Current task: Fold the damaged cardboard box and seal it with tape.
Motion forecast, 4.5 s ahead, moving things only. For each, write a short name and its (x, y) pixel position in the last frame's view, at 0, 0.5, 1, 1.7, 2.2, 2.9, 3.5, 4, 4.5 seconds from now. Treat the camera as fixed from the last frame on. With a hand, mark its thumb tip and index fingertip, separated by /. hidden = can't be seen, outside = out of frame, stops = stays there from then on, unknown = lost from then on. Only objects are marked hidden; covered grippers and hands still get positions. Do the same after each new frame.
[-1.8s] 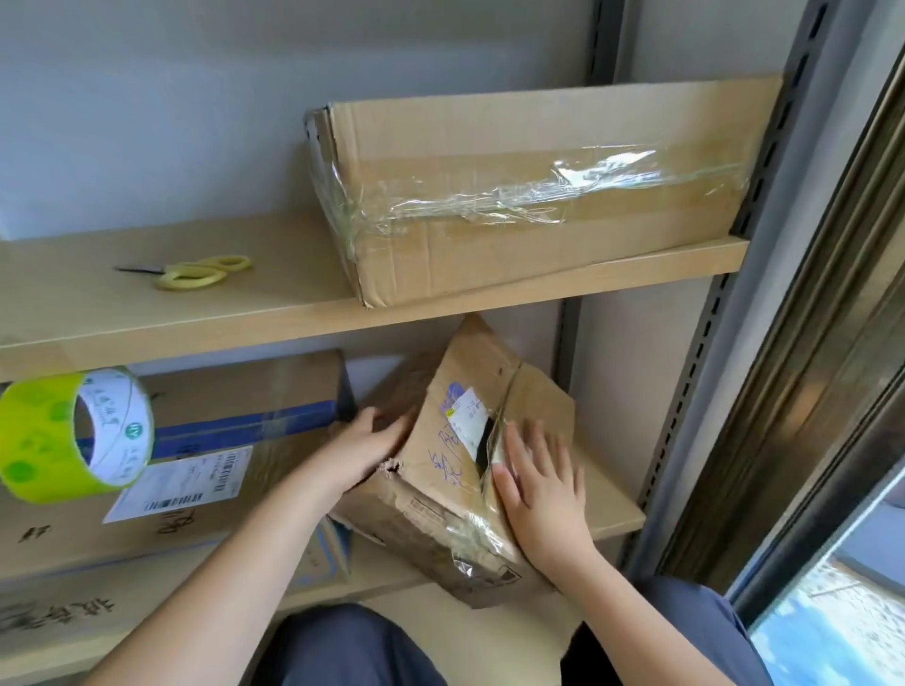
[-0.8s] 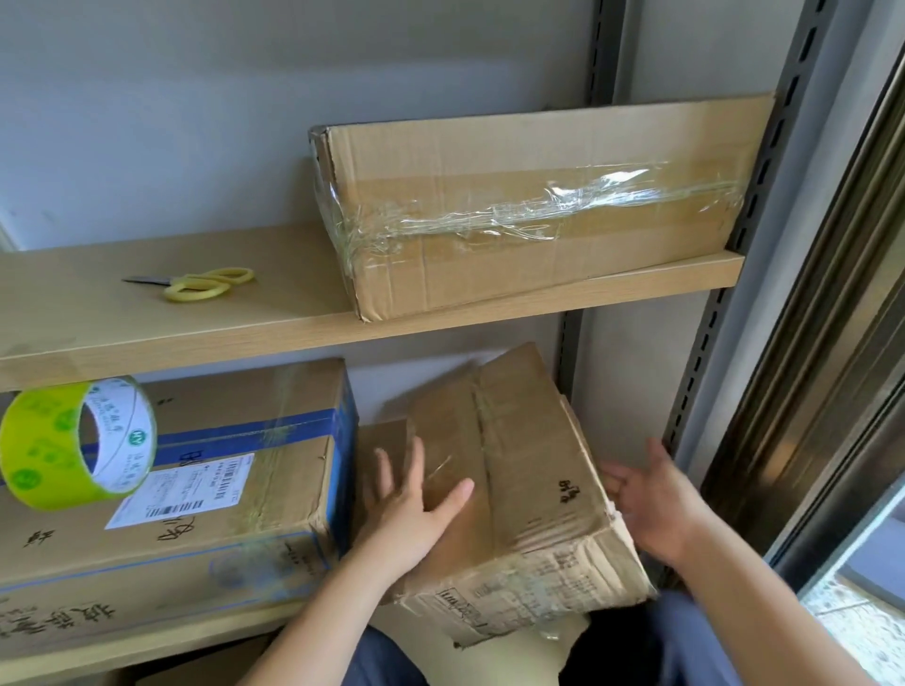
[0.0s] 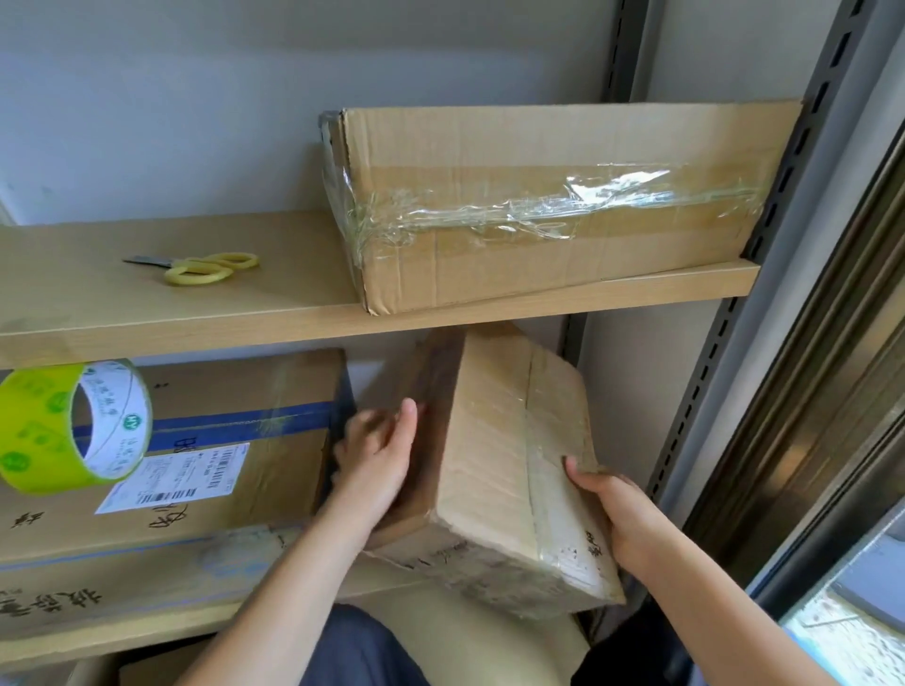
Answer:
small damaged cardboard box: (495, 474) (486, 466) (476, 509) (471, 486) stops
yellow-green tape roll: (74, 426) (74, 426) (74, 426) (74, 426) outside (341, 654) (482, 557) (475, 570) (468, 587)
left hand: (421, 392)/(407, 407) (465, 392)/(484, 384) (416, 485)/(404, 463) outside outside (396, 552)/(347, 618) (489, 546)/(509, 578) (485, 531)/(515, 579) (502, 530)/(520, 584)
right hand: (557, 467)/(560, 469) (538, 412)/(510, 441) (524, 472)/(550, 467) (135, 414)/(206, 376) outside (578, 426)/(556, 446) (468, 351)/(466, 364) (451, 371)/(474, 384) (446, 411)/(455, 378)

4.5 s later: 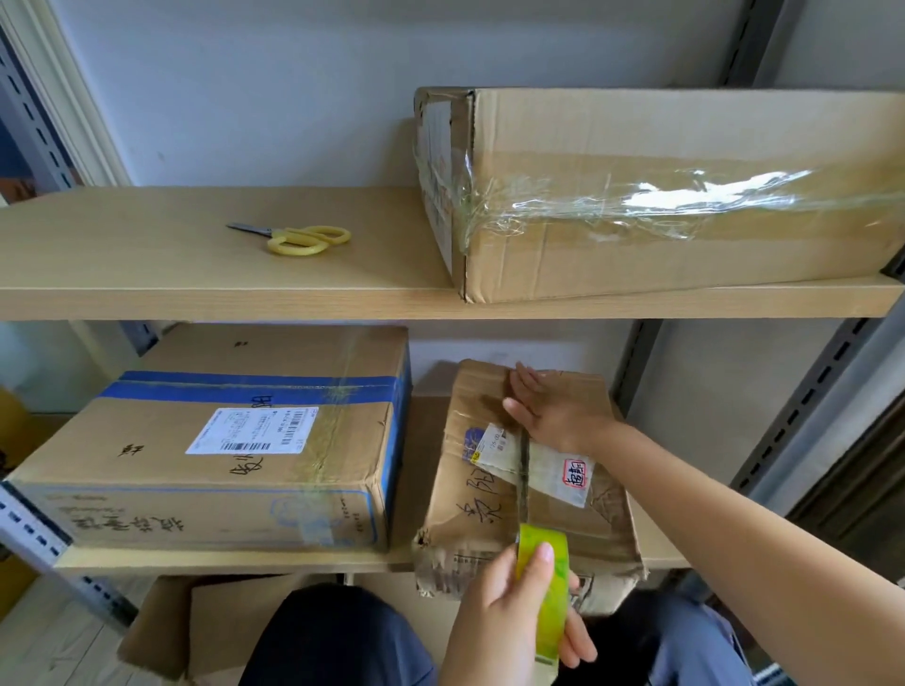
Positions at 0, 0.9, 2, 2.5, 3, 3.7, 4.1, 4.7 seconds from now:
yellow-green tape roll: (543, 588) (552, 625) (552, 625) (552, 625) (552, 625) (547, 625) outside (506, 646)
left hand: (569, 533)/(579, 588) (494, 469)/(464, 431) (522, 467)/(501, 471) (508, 470)/(492, 461) (523, 492)/(497, 483) (503, 490)/(514, 558) (510, 602)/(511, 674) (505, 594)/(522, 645)
right hand: (507, 401)/(516, 368) (524, 428)/(524, 396) (530, 437)/(535, 405) (530, 464)/(534, 418) (536, 469)/(529, 422) (504, 477)/(517, 434) (498, 462)/(506, 426) (508, 535)/(502, 469)

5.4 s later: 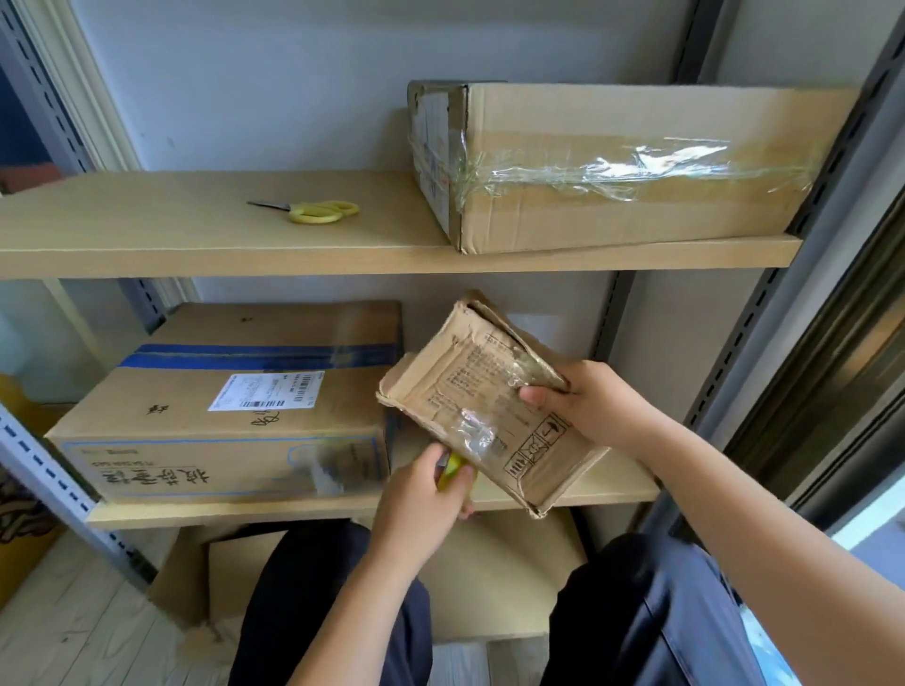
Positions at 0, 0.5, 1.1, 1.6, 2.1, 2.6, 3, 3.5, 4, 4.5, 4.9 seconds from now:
small damaged cardboard box: (495, 406) (532, 389) (499, 417) (537, 415) (532, 414) (519, 413) (520, 412) (545, 429) (533, 431) (543, 413) (543, 414)
yellow-green tape roll: (452, 471) (522, 407) (574, 364) (535, 362) (472, 332) (424, 333) (427, 343) (429, 387) (443, 426) (440, 454) (463, 467)
left hand: (469, 463)/(469, 466) (530, 430)/(505, 420) (580, 322)/(570, 354) (573, 350)/(544, 360) (508, 327)/(468, 334) (472, 341)/(446, 335) (466, 348)/(436, 359) (475, 379)/(453, 413) (484, 403)/(470, 427) (473, 425)/(468, 451) (466, 445)/(480, 473)
right hand: (518, 389)/(534, 397) (607, 397)/(572, 417) (601, 382)/(594, 414) (628, 378)/(624, 403) (627, 376)/(628, 398) (617, 371)/(614, 383) (632, 385)/(619, 380) (605, 347)/(615, 373) (570, 352)/(604, 333) (470, 402)/(522, 376) (472, 423)/(510, 394)

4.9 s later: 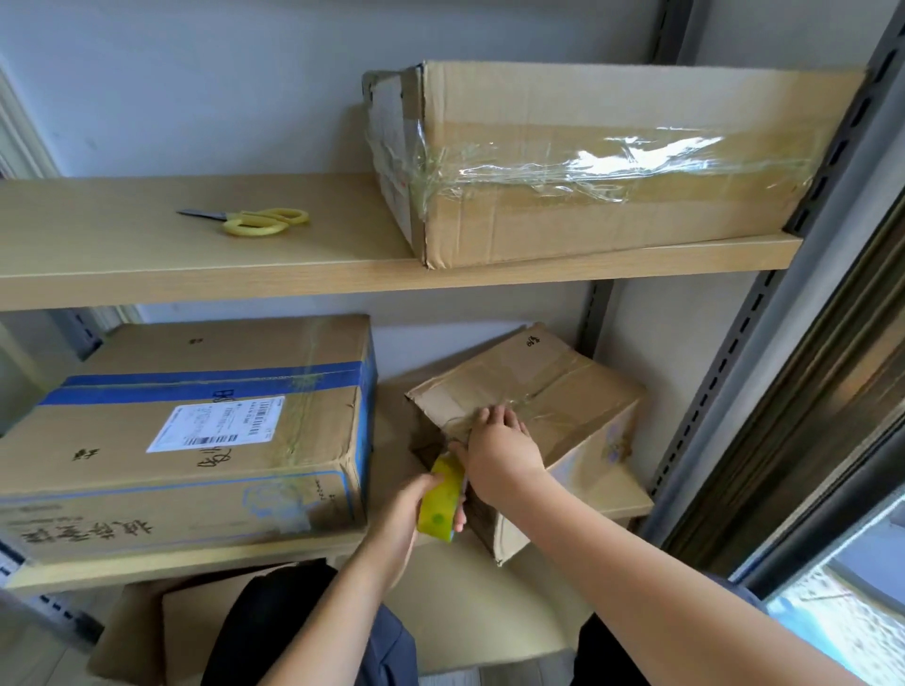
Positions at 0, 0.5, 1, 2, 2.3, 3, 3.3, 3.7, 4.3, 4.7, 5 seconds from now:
small damaged cardboard box: (526, 431) (497, 456) (462, 498) (467, 443) (477, 437) (467, 429) (482, 413) (501, 393) (492, 464) (481, 464) (481, 463)
yellow-green tape roll: (443, 498) (430, 530) (413, 572) (451, 503) (453, 476) (415, 505) (431, 476) (456, 395) (470, 522) (461, 562) (460, 558)
left hand: (445, 472)/(462, 503) (446, 510)/(445, 546) (420, 526)/(432, 563) (462, 427)/(468, 486) (465, 432)/(478, 462) (416, 450)/(413, 508) (438, 453)/(447, 483) (462, 361)/(470, 389) (475, 470)/(491, 516) (464, 521)/(484, 560) (466, 506)/(480, 543)
right hand: (451, 447)/(491, 411) (479, 441)/(478, 452) (484, 405)/(516, 439) (488, 327)/(506, 317) (469, 361)/(491, 351) (449, 387)/(481, 331) (455, 358)/(496, 288) (473, 340)/(485, 319) (461, 409)/(468, 369) (445, 454)/(463, 420) (436, 463)/(458, 453)

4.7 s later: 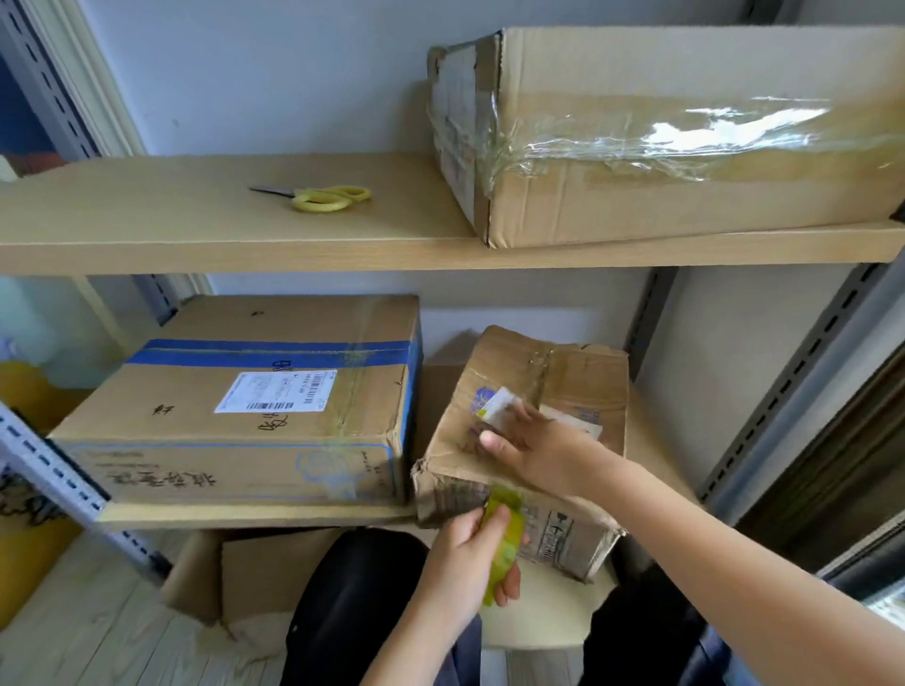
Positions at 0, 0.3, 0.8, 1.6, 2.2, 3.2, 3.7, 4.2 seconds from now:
small damaged cardboard box: (526, 450) (527, 448) (475, 493) stops
yellow-green tape roll: (501, 543) (500, 539) (492, 575) (504, 587) (494, 625) (488, 642) (398, 554) (265, 369)
yellow-handled scissors: (320, 198) (320, 198) (320, 198) (486, 443) (604, 598) (532, 573) (481, 387) (320, 184)
left hand: (506, 504)/(524, 544) (508, 489)/(520, 527) (456, 463)/(428, 511) (517, 550)/(495, 527) (505, 566)/(511, 578) (501, 576)/(503, 589) (411, 470)/(419, 503) (267, 313)/(287, 286)
right hand: (489, 436)/(508, 405) (480, 445)/(502, 437) (364, 310)/(395, 342) (486, 464)/(498, 457) (629, 576)/(613, 640) (533, 579)/(538, 614) (482, 411)/(487, 420) (228, 190)/(297, 213)

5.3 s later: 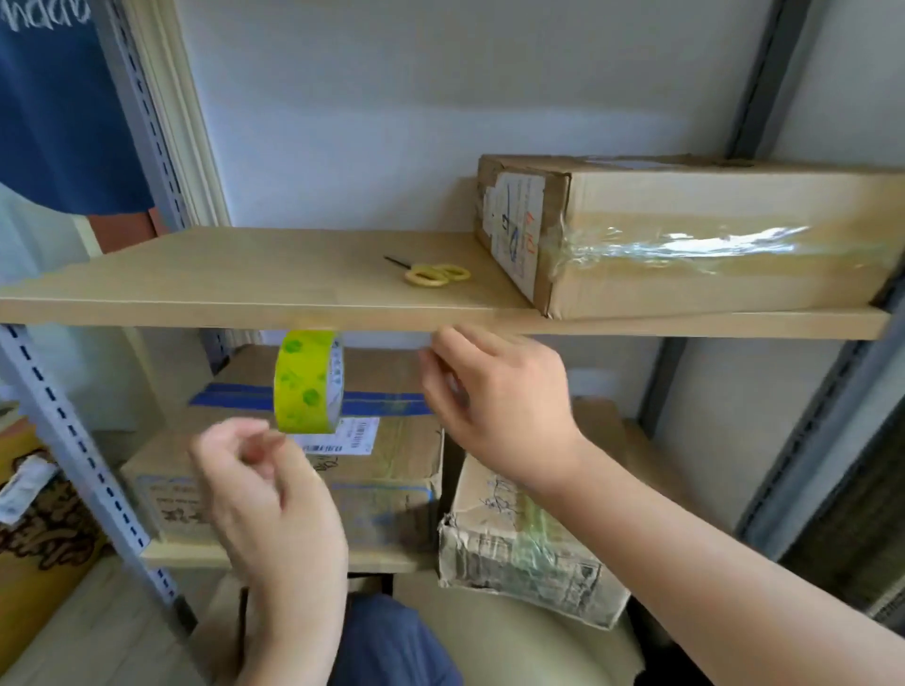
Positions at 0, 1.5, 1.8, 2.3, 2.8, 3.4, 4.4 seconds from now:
small damaged cardboard box: (537, 523) (593, 458) (572, 519) (575, 503) stops
yellow-green tape roll: (308, 380) (308, 380) (308, 380) (320, 379) (375, 384) (523, 549) (533, 466)
left hand: (277, 432)/(268, 417) (529, 425)/(516, 417) (436, 477)/(447, 480) (329, 301)/(328, 350) (353, 335)/(347, 349) (498, 518)/(503, 535) (476, 492)/(474, 497)
right hand: (433, 343)/(451, 366) (637, 439)/(653, 419) (611, 472)/(597, 460) (260, 366)/(287, 423) (348, 382)/(377, 425) (532, 560)/(538, 570) (512, 437)/(534, 453)

